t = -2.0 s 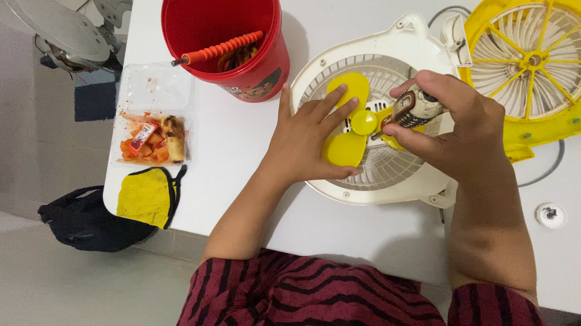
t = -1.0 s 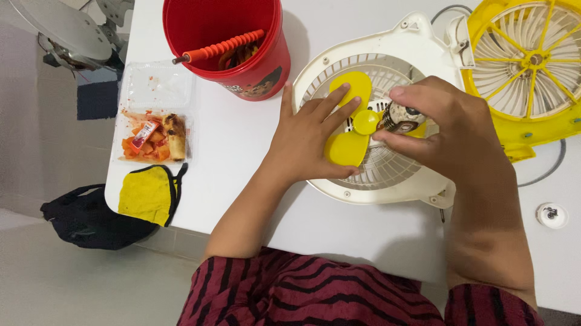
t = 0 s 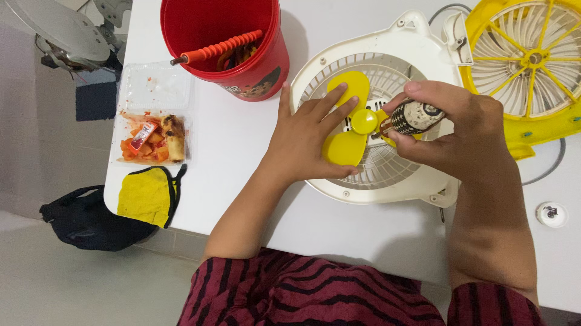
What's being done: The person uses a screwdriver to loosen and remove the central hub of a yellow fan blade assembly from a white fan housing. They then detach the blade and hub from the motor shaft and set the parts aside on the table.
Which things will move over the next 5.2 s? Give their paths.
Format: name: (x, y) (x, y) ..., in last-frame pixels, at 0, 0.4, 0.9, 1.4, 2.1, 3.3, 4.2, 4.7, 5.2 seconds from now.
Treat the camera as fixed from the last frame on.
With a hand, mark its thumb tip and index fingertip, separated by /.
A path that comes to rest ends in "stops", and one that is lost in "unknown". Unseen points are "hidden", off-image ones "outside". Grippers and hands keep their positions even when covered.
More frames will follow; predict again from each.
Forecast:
screwdriver with stars-and-stripes handle: (407, 119) (486, 93) (479, 148) (480, 154) (473, 159) (485, 187) (454, 120) (434, 112) (423, 119)
left hand: (353, 176)/(355, 100) (363, 166)/(356, 114) (347, 173)/(336, 187) (345, 190)/(348, 167) (370, 191)/(372, 181) (373, 243)/(371, 232) (362, 179)/(373, 119) (349, 176)/(372, 119) (363, 176)/(372, 119)
right hand: (387, 131)/(411, 90) (466, 107)/(551, 46) (502, 158)/(560, 118) (507, 170)/(548, 148) (501, 165)/(527, 143) (517, 190)/(551, 155) (431, 132)/(511, 95) (411, 125)/(466, 84) (399, 132)/(445, 93)

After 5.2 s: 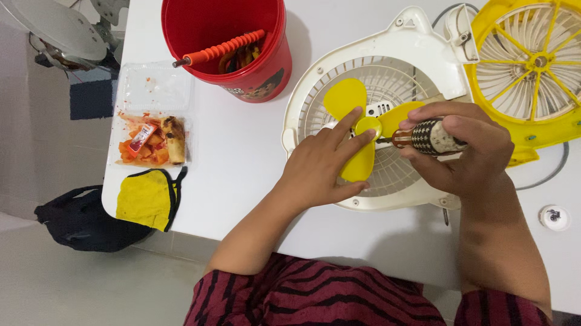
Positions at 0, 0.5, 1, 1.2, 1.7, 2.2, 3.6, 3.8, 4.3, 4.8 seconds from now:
screwdriver with stars-and-stripes handle: (423, 137) (407, 147) (404, 129) (408, 130) (409, 128) (410, 129) (416, 139) (416, 139) (458, 149) (516, 146)
white fan housing: (376, 121) (376, 121) (376, 121) (376, 121) (376, 121) (376, 121) (376, 121) (376, 121) (376, 121) (389, 137)
left hand: (362, 188)/(372, 131) (358, 186)/(373, 133) (356, 188)/(372, 136) (357, 188)/(373, 136) (356, 188)/(372, 135) (356, 188)/(371, 135) (356, 186)/(372, 135) (355, 186)/(372, 135) (346, 184)/(371, 136) (328, 144)/(337, 116)
right hand: (398, 148)/(446, 114) (388, 154)/(418, 132) (383, 145)/(418, 118) (389, 142)/(425, 119) (389, 141)/(425, 118) (389, 139)/(429, 119) (388, 143)/(424, 135) (389, 141)/(424, 136) (426, 152)/(496, 141) (547, 104)/(557, 66)

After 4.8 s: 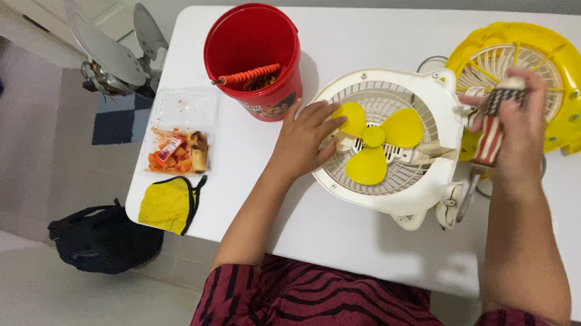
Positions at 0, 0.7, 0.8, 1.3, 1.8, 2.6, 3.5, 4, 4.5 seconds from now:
screwdriver with stars-and-stripes handle: (488, 140) (463, 256) (473, 262) (453, 217) (502, 216) (436, 132) (398, 128) (399, 125) (397, 123)
white fan housing: (386, 140) (396, 143) (402, 141) (375, 134) (372, 137) (377, 133) stops
yellow three-blade fan propeller: (373, 137) (392, 137) (399, 137) (372, 127) (372, 131) (378, 126) stops
small black and yellow screwdriver: hidden (430, 244) (439, 245) (447, 221) (453, 198) stops
left hand: (334, 144)/(342, 119) (340, 219)/(332, 170) (356, 227)/(354, 182) (299, 168)/(312, 160) (364, 171)/(373, 130) (358, 175)/(375, 128) (367, 167)/(378, 128) (357, 169)/(375, 131) (355, 169)/(374, 132)
right hand: (506, 104)/(510, 78) (475, 241)/(456, 204) (483, 251)/(460, 221) (434, 221)/(459, 197) (500, 204)/(530, 187) (417, 145)/(457, 111) (380, 141)/(392, 110) (378, 143)/(389, 113) (381, 134)/(403, 107)

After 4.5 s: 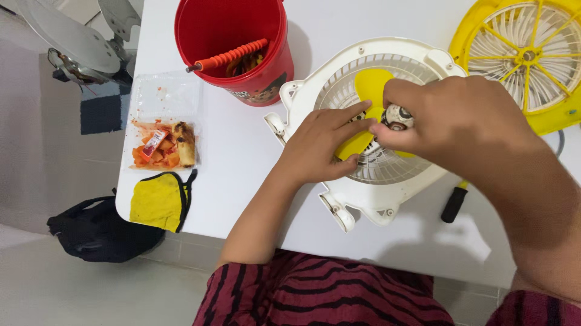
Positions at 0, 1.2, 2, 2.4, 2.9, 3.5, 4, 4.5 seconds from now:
screwdriver with stars-and-stripes handle: (396, 118) (376, 147) (391, 128) (393, 131) (399, 120) (393, 122) (386, 122) (396, 122)
left hand: (351, 165)/(371, 124) (359, 154)/(370, 110) (378, 144)/(388, 113) (382, 150)/(386, 116) (383, 145)/(378, 120) (380, 143)/(380, 115) (373, 146)/(379, 106) (374, 145)/(387, 114)
right hand: (378, 131)/(403, 98) (387, 166)/(370, 146) (368, 155)/(413, 116) (361, 143)/(411, 110) (377, 135)/(430, 103) (387, 133)/(416, 104) (377, 135)/(408, 105) (373, 128)/(415, 103)

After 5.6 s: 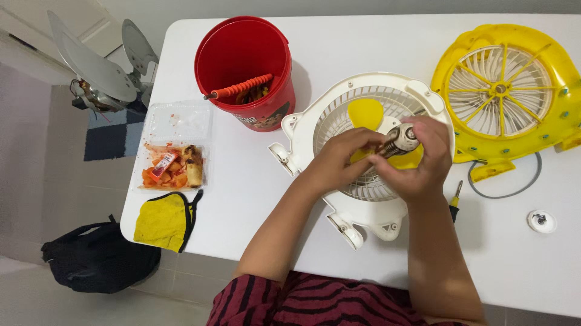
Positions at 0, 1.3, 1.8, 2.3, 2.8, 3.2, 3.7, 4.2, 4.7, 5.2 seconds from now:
screwdriver with stars-and-stripes handle: (398, 141) (398, 141) (395, 142) (403, 143) (401, 137) (401, 136) (411, 134) (407, 135) (413, 136) (417, 132)
left hand: (377, 160)/(385, 138) (381, 164)/(385, 142) (376, 164)/(378, 142) (380, 163)/(388, 140) (381, 161)/(385, 135) (381, 160)/(386, 132) (384, 160)/(390, 129) (382, 158)/(387, 137) (365, 168)/(372, 131) (366, 182)/(371, 137)
right hand: (376, 152)/(417, 133) (385, 150)/(421, 128) (375, 152)/(415, 128) (378, 151)/(426, 130) (378, 149)/(434, 121) (381, 148)/(428, 118) (389, 148)/(435, 117) (384, 149)/(432, 118) (378, 144)/(447, 117) (397, 146)/(448, 117)

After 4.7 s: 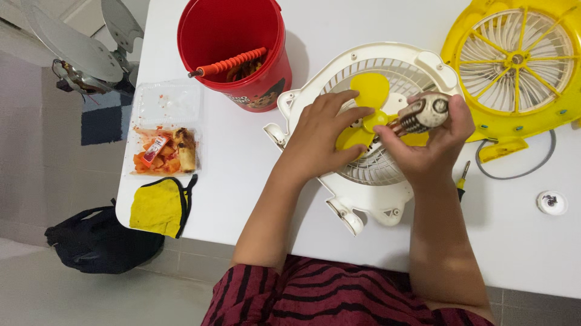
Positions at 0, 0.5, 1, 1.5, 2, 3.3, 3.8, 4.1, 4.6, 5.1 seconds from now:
left hand: (363, 153)/(370, 112) (364, 167)/(370, 117) stops
right hand: (378, 125)/(456, 95) (398, 127)/(457, 94) (395, 128)/(459, 88) (389, 123)/(457, 96) (390, 126)/(462, 104) (401, 134)/(439, 102) (387, 126)/(440, 97) (390, 129)/(444, 93) (392, 127)/(444, 97) (395, 128)/(449, 94)

